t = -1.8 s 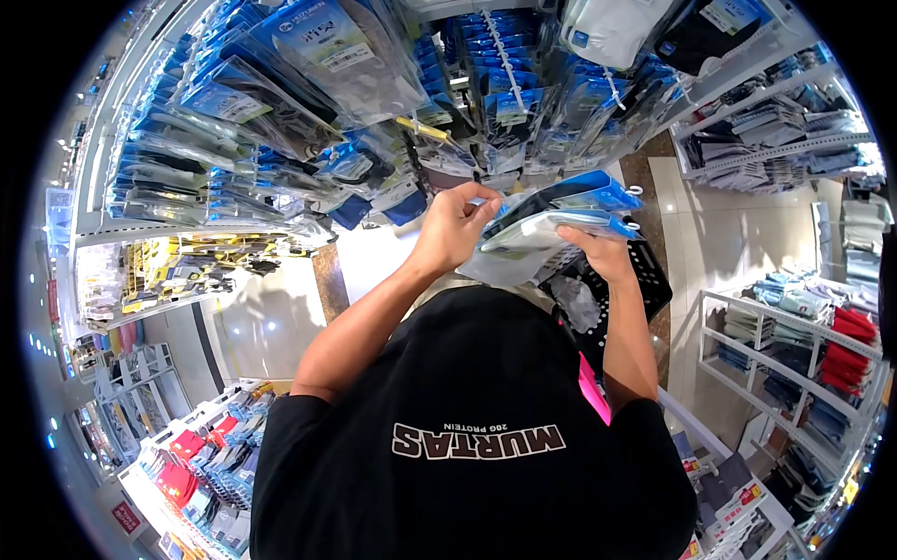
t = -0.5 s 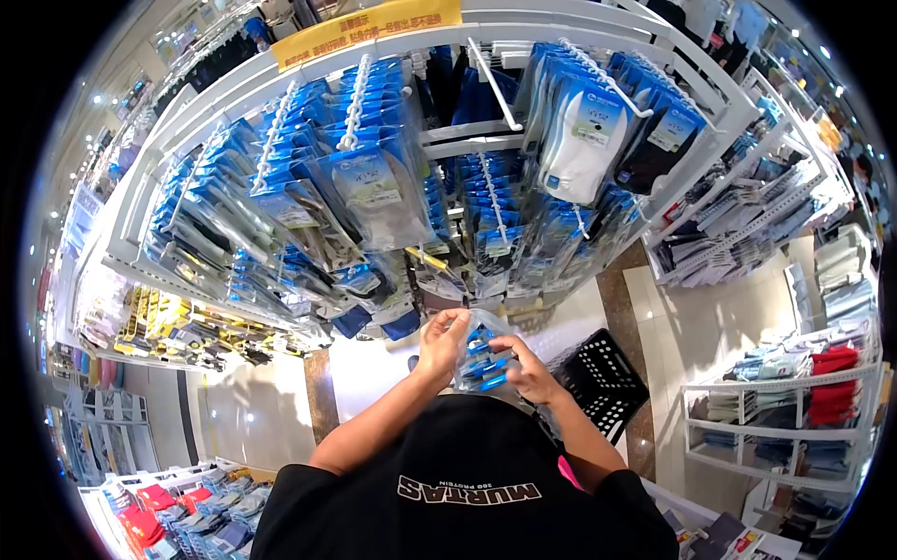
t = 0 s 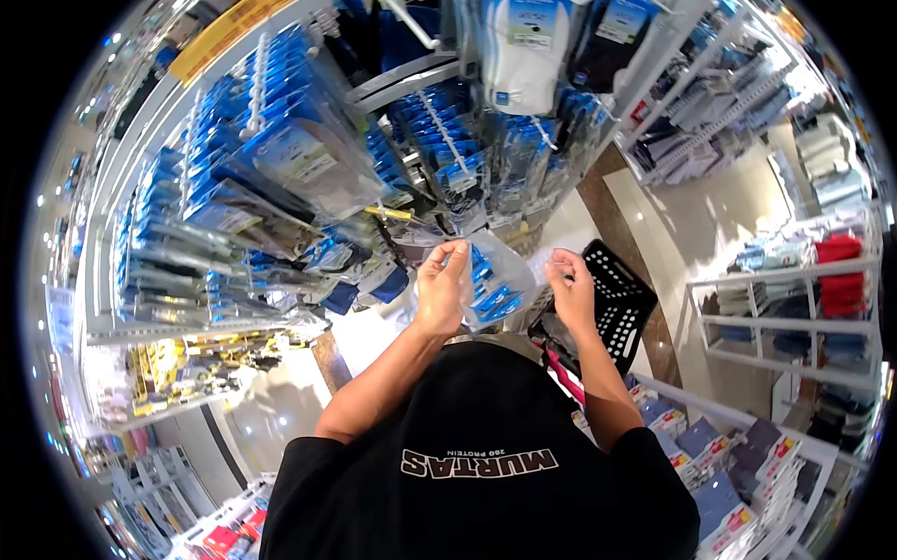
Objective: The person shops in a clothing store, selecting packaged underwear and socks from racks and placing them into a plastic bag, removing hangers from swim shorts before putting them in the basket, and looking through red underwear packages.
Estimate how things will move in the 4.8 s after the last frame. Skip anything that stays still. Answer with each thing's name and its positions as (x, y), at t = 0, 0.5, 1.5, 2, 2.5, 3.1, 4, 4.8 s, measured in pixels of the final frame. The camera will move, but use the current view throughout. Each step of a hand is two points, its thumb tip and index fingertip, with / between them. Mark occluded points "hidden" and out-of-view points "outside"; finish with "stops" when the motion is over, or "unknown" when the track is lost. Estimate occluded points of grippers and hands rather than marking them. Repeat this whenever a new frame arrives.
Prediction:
bunch of blue-topped sock packs: (489, 291) (560, 302) (602, 306) (663, 270) stops
clear plastic bag: (493, 283) (573, 298) (612, 301) (670, 266) stops
black shopping basket with pink handle: (605, 308) (605, 308) (636, 307) (634, 300) (653, 264) (671, 202) (666, 102) (629, 47)
left hand: (462, 246)/(465, 246) (545, 265)/(545, 264) (594, 414)/(599, 400) (597, 401)/(594, 390) (638, 331)/(635, 322) (679, 260)/(673, 256) (679, 144)/(670, 142) (641, 78)/(632, 79)
right hand: (546, 267)/(554, 254) (600, 312)/(590, 310) (607, 306)/(604, 307) (648, 316)/(645, 316) (658, 316)/(654, 331) (693, 246)/(694, 260) (685, 125)/(689, 133) (642, 61)/(649, 67)

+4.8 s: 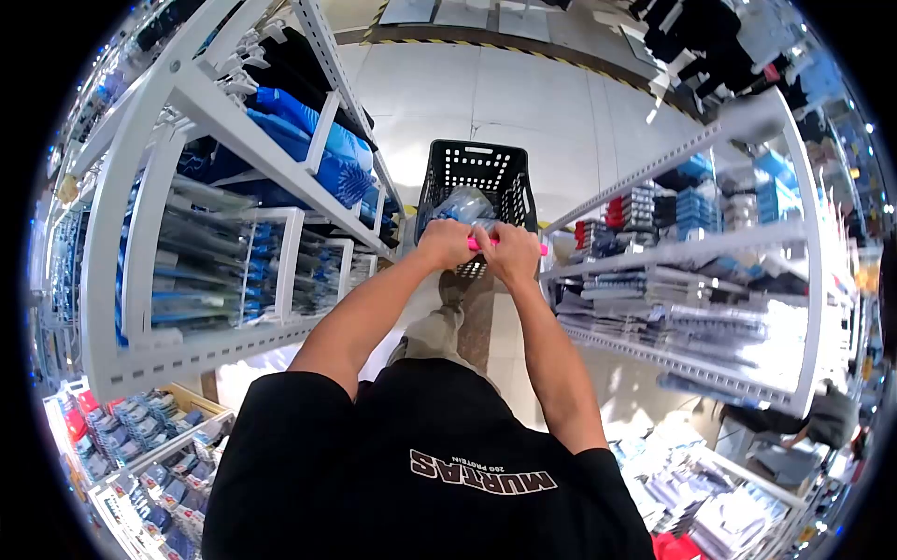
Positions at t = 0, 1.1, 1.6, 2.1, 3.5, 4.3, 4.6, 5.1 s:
black shopping basket with pink handle: (476, 196) (452, 66) (412, 55) (363, 54) (295, 77) (259, 73) stops
black swim trunks on white hanger: hidden (299, 126) (299, 126) (299, 126) (299, 126) (257, 145) (266, 159) (260, 79)
left hand: (478, 251)/(464, 245) (476, 93)/(466, 92) (445, 60)/(437, 65) (397, 46)/(390, 51) outside (283, 118)/(290, 142) (296, 127)/(295, 141) (331, 128)/(332, 135)
right hand: (477, 231)/(497, 241) (488, 87)/(489, 84) (451, 57)/(452, 55) (400, 46)/(401, 38) (315, 56)/(314, 53) (222, 97)/(203, 101) (220, 123)/(208, 123) (221, 60)/(221, 54)

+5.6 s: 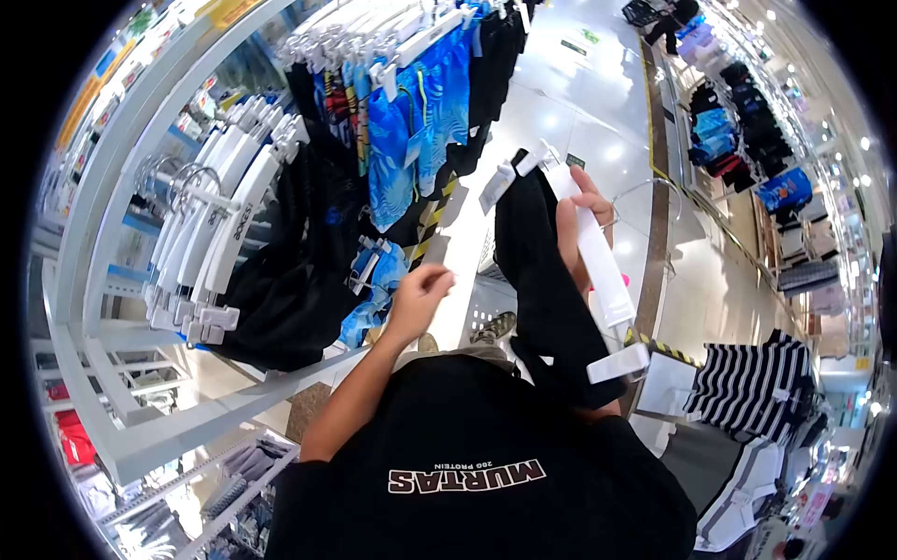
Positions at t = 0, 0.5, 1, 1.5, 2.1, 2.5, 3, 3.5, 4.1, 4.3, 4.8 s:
black swim trunks on white hanger: (554, 280) (508, 314) (523, 301) (378, 319) (299, 314) (316, 272) stops
blue patterned swim shorts on white hanger: (418, 119) (418, 119) (418, 119) (418, 119) (418, 119) (418, 119) (423, 114) (512, 146) (558, 208) (560, 207) (536, 167)
left hand: (451, 277)/(452, 275) (519, 259)/(529, 270) (474, 257)/(480, 273) (386, 297)/(399, 306) (372, 342)/(380, 347) (372, 399)/(372, 402) (388, 342)/(391, 347) (462, 204)/(462, 210) (563, 164)/(561, 173) (566, 157)/(565, 166) (545, 148)/(549, 159)
right hand: (563, 204)/(571, 201) (525, 271)/(529, 266) (560, 248)/(570, 249) (379, 212)/(364, 185) (278, 222)/(253, 193) (391, 98)/(402, 75) (433, 19)/(460, 13) (582, 77)/(569, 62) (607, 156)/(591, 136) (616, 157)/(596, 139) (559, 123)/(560, 100)

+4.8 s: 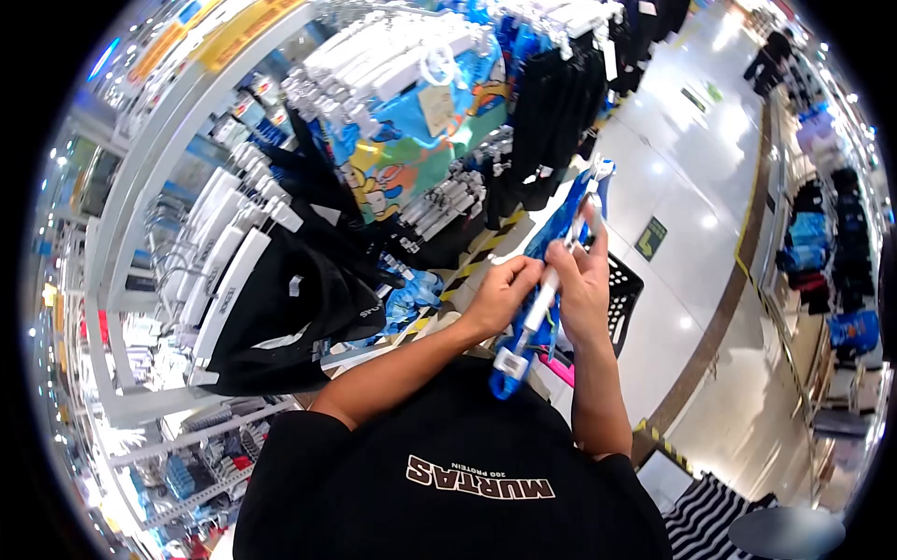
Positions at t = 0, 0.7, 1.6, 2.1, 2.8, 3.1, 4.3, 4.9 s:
black shopping basket with pink handle: (610, 301) (610, 301) (595, 304) (612, 279) (656, 202) (661, 178) (705, 86) (705, 86)
blue patterned swim shorts on white hanger: (549, 266) (412, 178) (433, 170) stops
black elastic-waist shorts on white hanger: (558, 105) (558, 105) (558, 105) (558, 105) (558, 105) (558, 105) (575, 79) (661, 135)
left hand: (538, 266)/(546, 276) (385, 261)/(387, 260) (426, 341)/(421, 341) (452, 320)/(452, 320) (478, 296)/(475, 299) (512, 250)/(510, 254) (494, 263)/(492, 268) (611, 134)/(606, 131)
right hand: (555, 247)/(581, 205) (412, 78)/(431, 65) (552, 368)/(567, 374) (581, 315)/(597, 327) (641, 212)/(649, 230) (656, 188)/(663, 205) (620, 6)/(610, 17) (700, 115)/(686, 135)

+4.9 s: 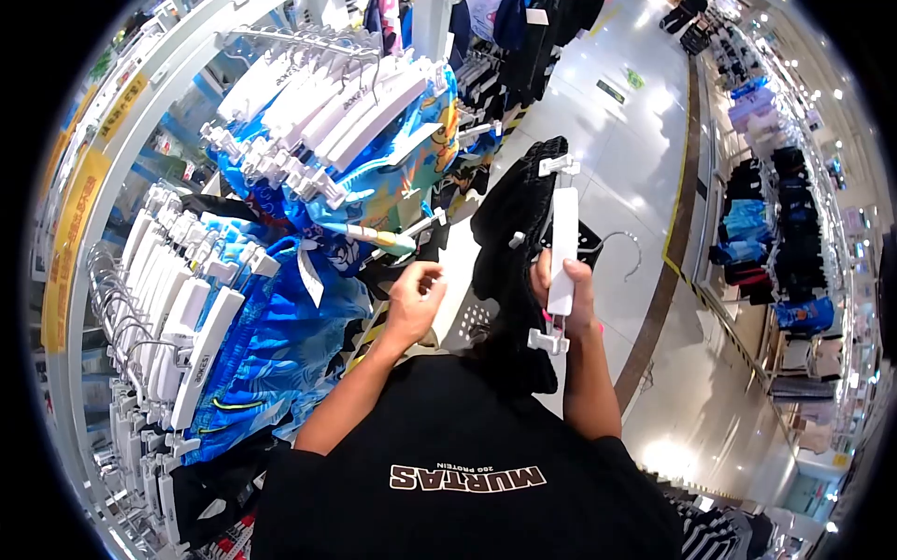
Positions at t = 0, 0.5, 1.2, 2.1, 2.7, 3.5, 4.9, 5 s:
black shopping basket with pink handle: (582, 252) (582, 252) (582, 252) (582, 252) (582, 252) (569, 226) (598, 168) (597, 167)
black elastic-waist shorts on white hanger: (519, 266) (506, 282) (489, 279) (369, 241) (389, 218) stops
left hand: (446, 279)/(441, 270) (506, 295)/(506, 301) (482, 282)/(477, 289) (363, 277)/(355, 251) (388, 317)/(377, 305) (417, 312)/(412, 317) (539, 131)/(537, 133) (542, 133)/(540, 135)
right hand: (570, 260)/(547, 286) (529, 307)/(521, 327) (529, 281)/(514, 295) (325, 122)/(344, 136) (462, 230)/(459, 226) (567, 260)/(576, 266) (641, 170)/(645, 168) (640, 170)/(645, 169)

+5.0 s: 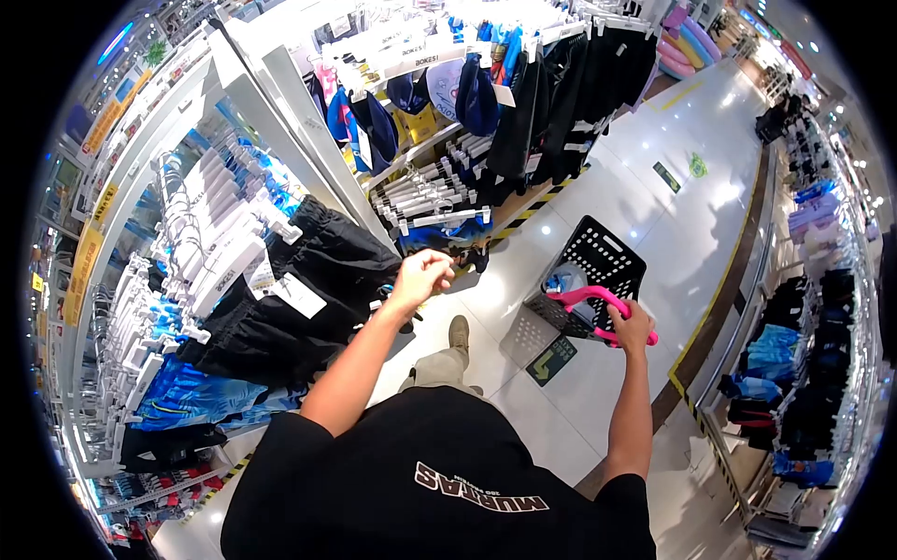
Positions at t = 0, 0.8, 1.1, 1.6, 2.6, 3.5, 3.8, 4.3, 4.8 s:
black shopping basket with pink handle: (589, 279) (550, 225) stops
white hanger with navy swim caps: (428, 76) (393, 60) (392, 60) (504, 142) (538, 189) (560, 182) (566, 166) (535, 169) (487, 123)
left hand: (448, 263)/(450, 263) (441, 216)/(444, 229) (441, 221)/(445, 232) (447, 209)/(437, 191) (495, 211)/(499, 222) (503, 230)/(500, 209) (501, 195)/(494, 185) (454, 159)/(462, 154) (429, 166)/(448, 170)
right hand: (610, 308)/(620, 306) (415, 51)/(441, 42) (420, 44)/(439, 31) (547, 129)/(563, 127) (584, 181)/(592, 183) (574, 182)/(614, 168) (578, 180)/(587, 156) (572, 193)/(565, 167) (512, 138)/(521, 115)

